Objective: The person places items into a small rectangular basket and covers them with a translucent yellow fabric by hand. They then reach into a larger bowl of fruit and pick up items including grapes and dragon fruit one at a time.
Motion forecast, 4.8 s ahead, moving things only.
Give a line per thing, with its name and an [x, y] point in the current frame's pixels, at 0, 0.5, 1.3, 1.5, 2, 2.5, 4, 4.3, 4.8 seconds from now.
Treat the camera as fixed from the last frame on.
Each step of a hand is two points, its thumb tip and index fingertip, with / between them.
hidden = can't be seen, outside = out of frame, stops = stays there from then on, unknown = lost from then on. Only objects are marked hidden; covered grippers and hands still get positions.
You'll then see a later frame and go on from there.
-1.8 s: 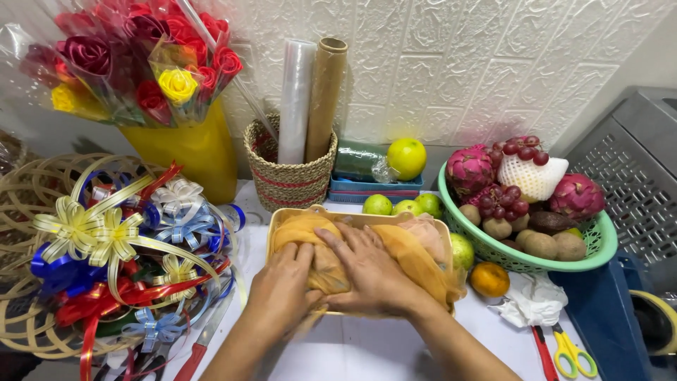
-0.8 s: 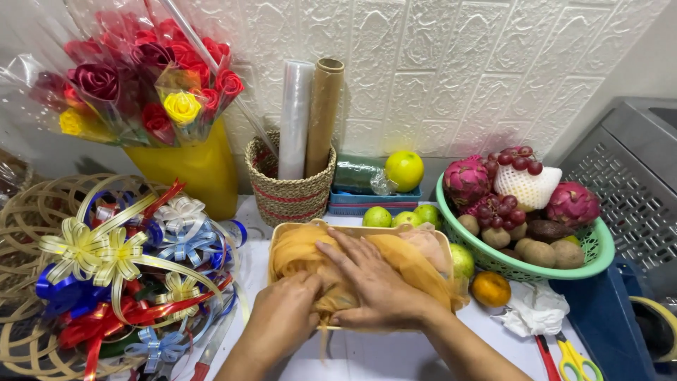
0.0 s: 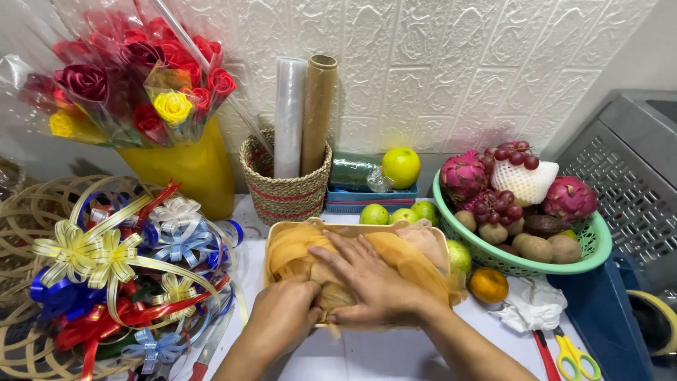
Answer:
translucent yellow fabric: [360, 270] [358, 270] [348, 277] [345, 276] [347, 277] [339, 279] stops
small cream rectangular basket: [358, 275] [357, 274] [349, 277] [345, 277] [346, 277] [337, 278] stops
left hand: [316, 307]/[311, 310] [322, 267]/[306, 229] [310, 263]/[313, 230] [314, 257]/[312, 232] [331, 266]/[312, 237] [344, 278]/[340, 235] [350, 279]/[340, 237] [345, 281]/[339, 237] [346, 283]/[339, 237]
right hand: [330, 317]/[309, 247] [329, 317]/[312, 256] [325, 274]/[316, 230] [364, 245]/[357, 217] [380, 262]/[381, 237] [370, 241]/[382, 238] [356, 329]/[354, 309] [294, 341]/[288, 335] [351, 335]/[349, 322]

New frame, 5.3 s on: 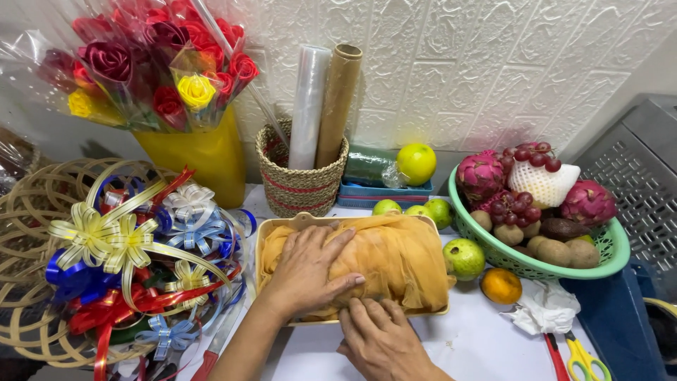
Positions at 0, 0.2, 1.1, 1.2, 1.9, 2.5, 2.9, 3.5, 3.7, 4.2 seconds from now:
left hand: [362, 277]/[353, 232] [362, 278]/[354, 233] [372, 300]/[358, 231] [371, 302]/[358, 232] [368, 301]/[348, 225] [365, 288]/[334, 221] [361, 285]/[335, 218] [296, 305]/[314, 247] [303, 320]/[318, 245] [298, 309]/[315, 244]
right hand: [338, 345]/[344, 310] [323, 352]/[332, 313] [400, 323]/[398, 305] [412, 305]/[409, 292] [377, 234]/[384, 218] [374, 240]/[396, 223] [355, 271]/[367, 227] [353, 269]/[370, 227] [352, 269]/[369, 227] [367, 315]/[366, 232]

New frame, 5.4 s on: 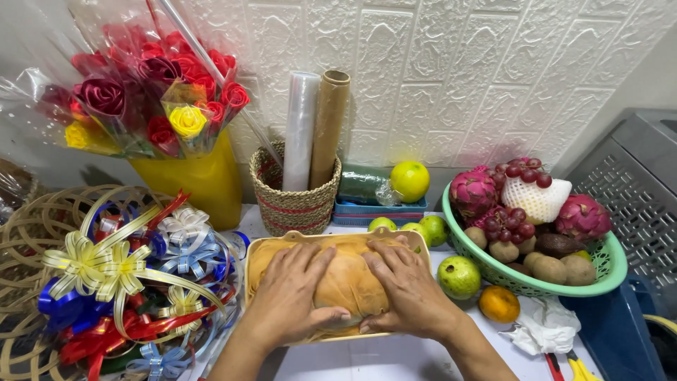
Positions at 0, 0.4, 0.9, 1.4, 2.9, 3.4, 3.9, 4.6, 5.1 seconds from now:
left hand: [350, 313]/[333, 248] [344, 317]/[329, 244] [328, 332]/[333, 252] [329, 337]/[329, 254] [337, 328]/[323, 253] [336, 321]/[323, 250] [290, 324]/[322, 254] [264, 322]/[315, 260] [303, 315]/[315, 255]
right hand: [358, 333]/[364, 257] [357, 324]/[362, 250] [356, 326]/[362, 249] [361, 292]/[366, 241] [356, 297]/[364, 241] [345, 316]/[345, 251] [345, 316]/[346, 250] [343, 316]/[346, 249] [344, 318]/[353, 245]

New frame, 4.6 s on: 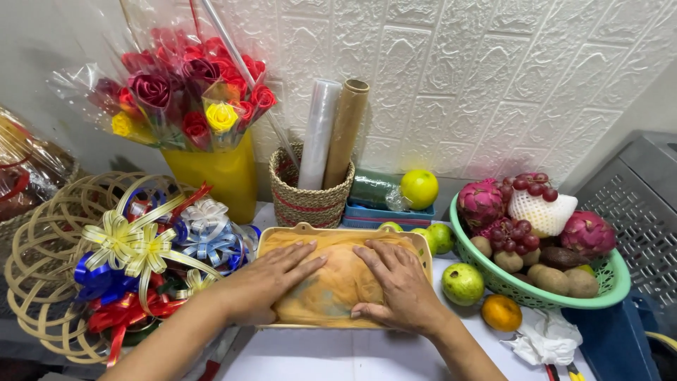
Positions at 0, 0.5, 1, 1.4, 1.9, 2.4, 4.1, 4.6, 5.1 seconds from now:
left hand: [274, 314]/[326, 258] [313, 308]/[326, 253] [330, 317]/[328, 252] [344, 297]/[324, 252] [338, 324]/[330, 250] [338, 322]/[328, 250] unknown
right hand: [350, 314]/[356, 250] [351, 315]/[363, 247] [354, 311]/[362, 247] [354, 311]/[362, 250] [354, 295]/[382, 241] [357, 305]/[380, 235] [362, 316]/[371, 251] stops

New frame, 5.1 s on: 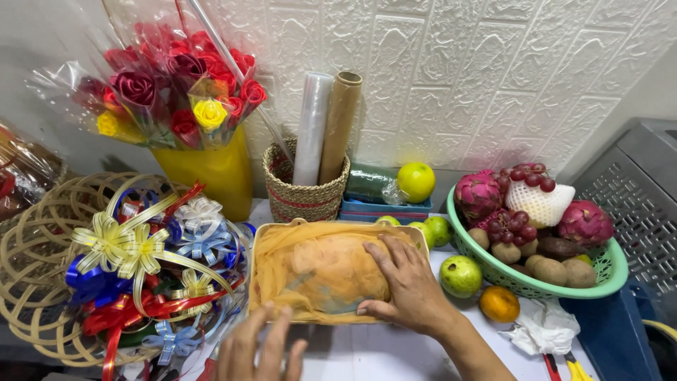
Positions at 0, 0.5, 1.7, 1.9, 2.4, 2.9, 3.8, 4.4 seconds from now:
left hand: [303, 339]/[286, 310] [283, 306]/[267, 282] [363, 265]/[346, 232] [363, 266]/[347, 233] [362, 266]/[346, 235] [360, 264]/[343, 234] [358, 264]/[342, 234] [353, 263]/[337, 235]
right hand: [358, 309]/[366, 244] [359, 311]/[367, 245] [359, 307]/[369, 243] [360, 308]/[369, 243] [361, 292]/[373, 241] [359, 290]/[369, 239] [359, 293]/[374, 238] [363, 297]/[376, 238]

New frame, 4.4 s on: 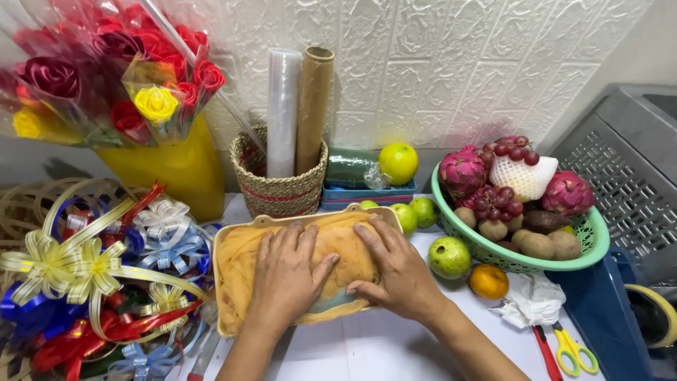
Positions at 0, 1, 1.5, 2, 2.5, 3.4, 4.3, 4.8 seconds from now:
translucent yellow fabric: [312, 271] [317, 267] [328, 264] stops
small cream rectangular basket: [312, 272] [318, 269] [329, 264] stops
small green citrus fruit: [403, 218] [411, 231] [416, 233] [423, 235] stops
left hand: [335, 256]/[315, 227] [337, 256]/[319, 228] [351, 256]/[333, 226] [339, 250]/[324, 212] [275, 293]/[259, 288] [308, 249]/[287, 219] [315, 245]/[304, 231] [322, 274]/[303, 234]
right hand: [347, 291]/[357, 227] [405, 247]/[416, 222] [358, 250]/[363, 218] [348, 261]/[350, 221] [345, 264]/[355, 222] [346, 262]/[352, 220] [349, 279]/[357, 210] [340, 306]/[339, 227]

